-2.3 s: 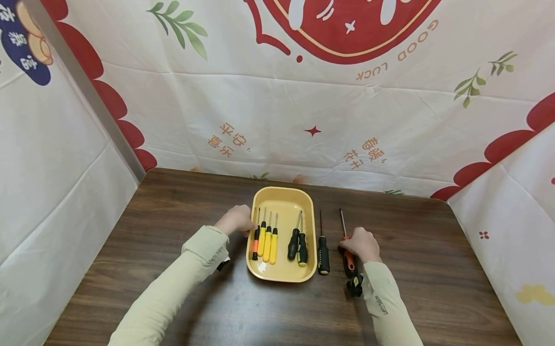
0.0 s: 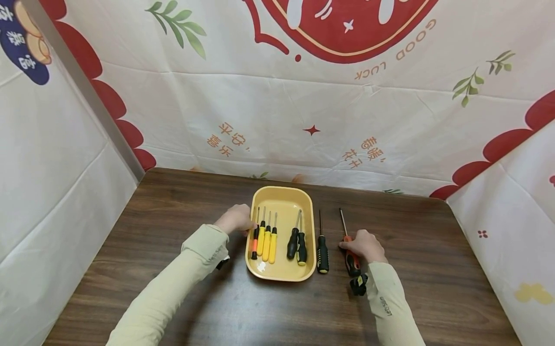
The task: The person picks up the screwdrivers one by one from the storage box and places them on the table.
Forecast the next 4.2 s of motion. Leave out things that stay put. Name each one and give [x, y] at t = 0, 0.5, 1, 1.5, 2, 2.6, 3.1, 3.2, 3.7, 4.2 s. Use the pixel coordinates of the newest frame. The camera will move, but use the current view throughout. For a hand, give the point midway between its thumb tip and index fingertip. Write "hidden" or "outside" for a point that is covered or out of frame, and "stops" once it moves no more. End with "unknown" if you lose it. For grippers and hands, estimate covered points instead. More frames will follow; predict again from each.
right hand: [357, 246] [358, 243] [348, 229] [335, 218] [321, 221] [306, 225] [301, 229] [301, 230] [299, 236] [299, 235]

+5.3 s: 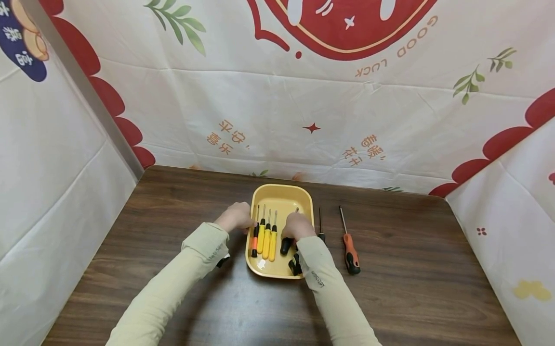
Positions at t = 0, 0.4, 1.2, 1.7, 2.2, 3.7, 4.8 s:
black-handled screwdriver: [290, 234] [288, 234] [289, 231] [289, 224] [300, 217] [360, 223] [376, 239]
right hand: [296, 235] [296, 235] [296, 234] [297, 227] [310, 224] [370, 224] [386, 241]

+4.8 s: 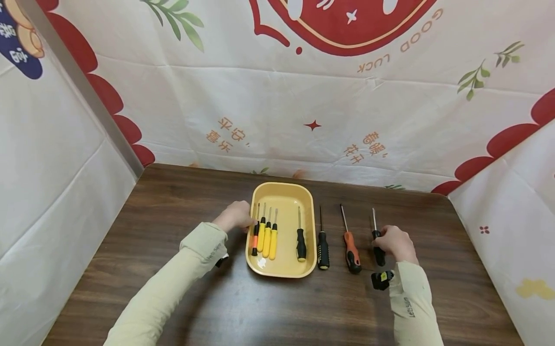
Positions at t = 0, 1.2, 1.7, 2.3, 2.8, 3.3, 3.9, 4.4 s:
right hand: [388, 240] [383, 243] [382, 242] [381, 243] [380, 241] [381, 241] [375, 226] [350, 213]

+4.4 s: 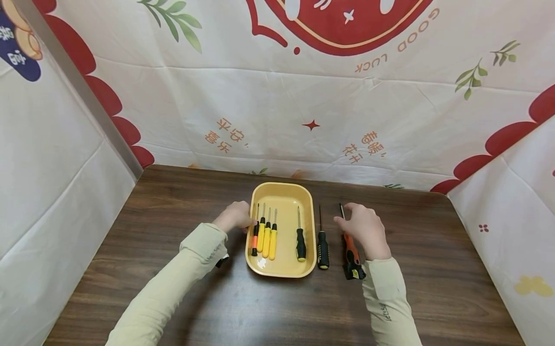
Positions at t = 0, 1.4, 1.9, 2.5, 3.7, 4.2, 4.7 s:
right hand: [349, 213] [300, 228] [302, 234] [301, 235] unknown

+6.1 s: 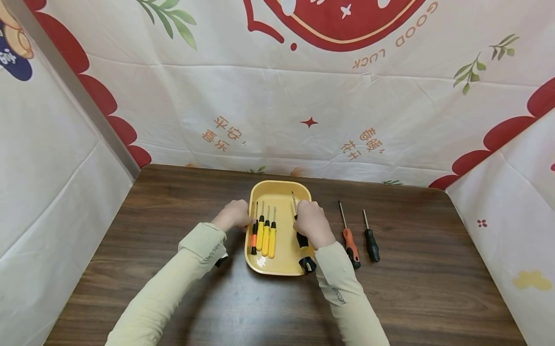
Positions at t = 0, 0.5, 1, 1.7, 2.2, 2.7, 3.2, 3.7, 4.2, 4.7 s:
black screwdriver with yellow end cap: [298, 222] [317, 217] [344, 217] [376, 220] [390, 228] [394, 232] [394, 234] stops
right hand: [309, 219] [330, 218] [352, 218] [383, 218] [399, 226] [404, 231] stops

